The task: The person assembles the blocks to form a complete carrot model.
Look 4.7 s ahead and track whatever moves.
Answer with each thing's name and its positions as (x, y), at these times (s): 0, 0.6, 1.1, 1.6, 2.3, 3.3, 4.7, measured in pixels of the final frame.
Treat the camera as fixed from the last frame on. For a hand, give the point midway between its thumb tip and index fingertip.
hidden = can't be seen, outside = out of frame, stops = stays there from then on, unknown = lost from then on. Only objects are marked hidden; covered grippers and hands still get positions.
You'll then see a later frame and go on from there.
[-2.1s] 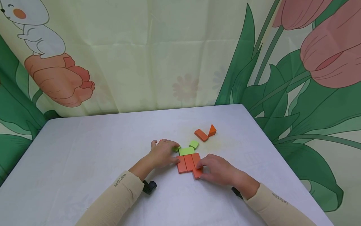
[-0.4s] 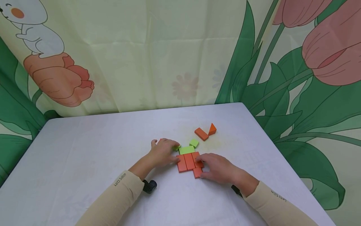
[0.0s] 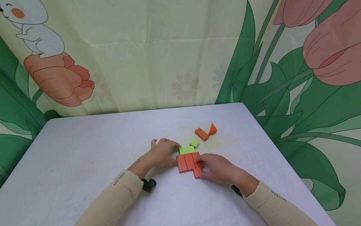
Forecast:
small orange square block: hidden hidden hidden hidden (162, 144) (161, 153) (188, 173)
left hand: (181, 155) (181, 155) (181, 155) (181, 154) (166, 146) (162, 153) (190, 175)
right hand: (200, 169) (200, 166) (198, 155) stops

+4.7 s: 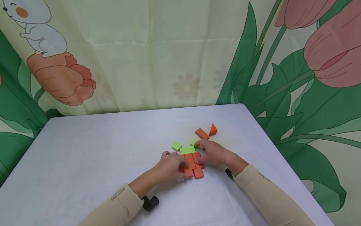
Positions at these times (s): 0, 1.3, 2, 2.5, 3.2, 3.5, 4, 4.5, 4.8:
left hand: (190, 174) (191, 175) (189, 172) (190, 172) (190, 172) (189, 171) (184, 154) stops
right hand: (197, 154) (197, 154) (199, 157) (199, 158) (197, 162) (197, 160) (196, 156) (198, 148) (202, 143)

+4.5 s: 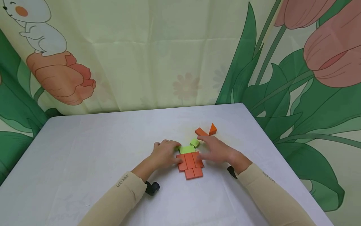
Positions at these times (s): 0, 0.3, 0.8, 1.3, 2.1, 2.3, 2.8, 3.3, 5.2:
orange rectangular block: (201, 132) (201, 134) (203, 136) (209, 142) (209, 146) (206, 150) (198, 168) (197, 179) (196, 182)
right hand: (199, 148) (202, 143) (206, 144) (211, 143) (213, 146) (211, 151) (203, 169) (202, 179) (199, 179)

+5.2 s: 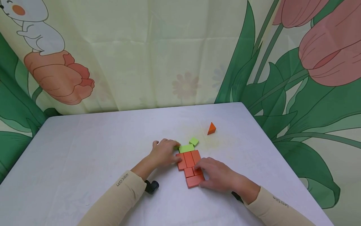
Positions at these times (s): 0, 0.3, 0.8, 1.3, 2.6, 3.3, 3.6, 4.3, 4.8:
orange triangular block: (212, 129) (212, 129) (212, 129) (212, 129) (211, 129) (209, 133) (210, 134) (207, 150) (201, 178)
right hand: (199, 178) (198, 178) (197, 178) (197, 177) (213, 130) (211, 134) (213, 133) (210, 150) (204, 180)

